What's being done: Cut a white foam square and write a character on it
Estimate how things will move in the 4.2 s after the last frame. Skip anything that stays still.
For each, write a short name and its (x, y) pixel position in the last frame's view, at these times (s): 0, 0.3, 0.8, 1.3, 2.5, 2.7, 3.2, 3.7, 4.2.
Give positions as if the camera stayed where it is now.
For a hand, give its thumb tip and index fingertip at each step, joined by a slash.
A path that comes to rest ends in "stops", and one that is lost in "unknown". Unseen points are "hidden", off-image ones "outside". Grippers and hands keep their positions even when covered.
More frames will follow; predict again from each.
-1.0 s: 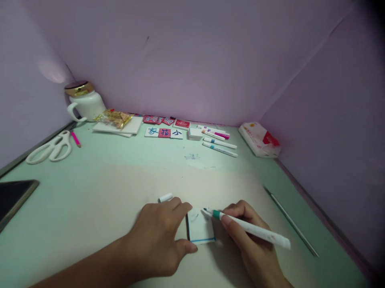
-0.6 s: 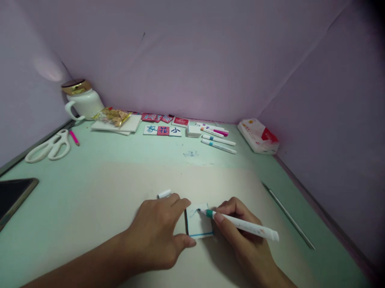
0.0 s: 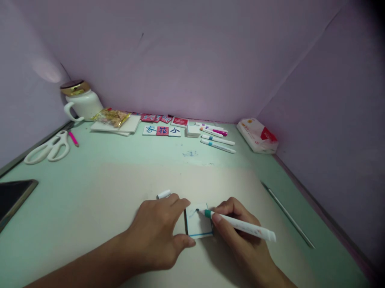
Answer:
white marker with green band: (236, 223) (236, 224) (239, 226) (248, 227) (249, 227) (241, 224) (237, 224) (241, 226) (248, 227)
right hand: (214, 211)/(217, 223) (214, 211)/(218, 223) (217, 216)/(223, 225) (225, 217)/(234, 226) (227, 210)/(227, 222) (219, 211)/(222, 223) (214, 213)/(218, 223) (217, 213)/(223, 224) (223, 214)/(231, 225)

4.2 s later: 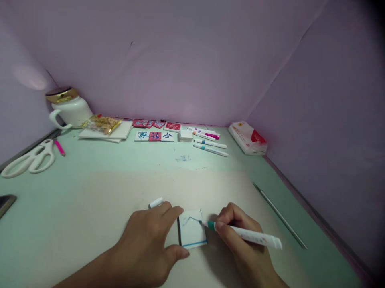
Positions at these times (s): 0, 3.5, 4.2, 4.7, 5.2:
white marker with green band: (241, 233) (230, 245) (218, 249) (230, 243) (248, 212)
left hand: (177, 247)/(182, 216) (183, 252)/(181, 225) (181, 251)/(181, 226) (182, 251)/(182, 221) (177, 246)/(182, 218)
right hand: (217, 220)/(225, 231) (206, 229)/(208, 237) (199, 234)/(203, 246) (212, 225)/(214, 232) (232, 197)/(234, 211)

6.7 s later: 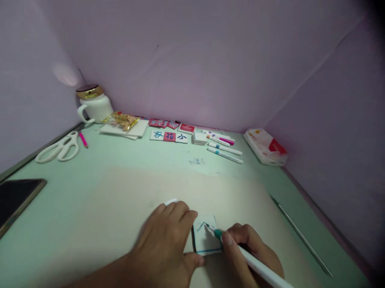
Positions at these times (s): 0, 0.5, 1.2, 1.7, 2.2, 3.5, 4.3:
white marker with green band: (249, 258) (243, 258) (236, 258) (229, 263) (247, 258) (259, 243) (272, 238)
left hand: (194, 254)/(197, 229) (196, 256)/(197, 229) (197, 255)/(198, 224) (191, 251)/(197, 227) (198, 256)/(197, 227) (196, 252)/(196, 221) (165, 208)/(171, 199)

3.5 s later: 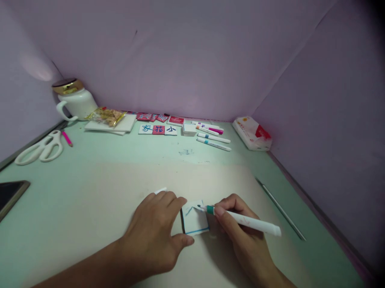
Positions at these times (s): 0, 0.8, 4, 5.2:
white marker with green band: (239, 218) (248, 213) (275, 168) (230, 137)
left hand: (186, 234)/(186, 207) (156, 198)/(162, 190) (168, 192)/(178, 195) (166, 190)/(175, 193)
right hand: (216, 204)/(220, 218) (240, 195)/(221, 204) (257, 160)/(255, 154) (222, 142)/(220, 138)

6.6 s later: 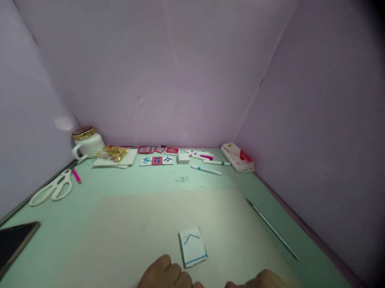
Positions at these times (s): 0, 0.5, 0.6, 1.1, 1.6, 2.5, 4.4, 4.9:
white marker with green band: (217, 162) (217, 162) (217, 162) (217, 162) (217, 162) (217, 162) (263, 186) (264, 194)
white marker with blue band: (230, 248) (254, 244) (259, 244) (270, 242) (229, 256) (240, 238) (279, 193) (233, 261)

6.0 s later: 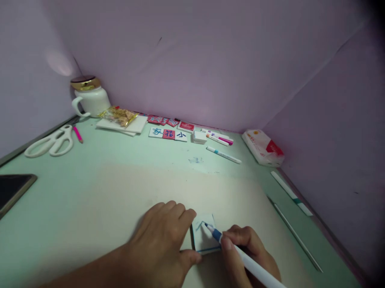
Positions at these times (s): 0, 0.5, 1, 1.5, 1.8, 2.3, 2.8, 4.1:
white marker with blue band: (245, 258) (243, 258) (241, 258) (243, 261) (242, 261) (241, 262) (237, 265) (261, 249)

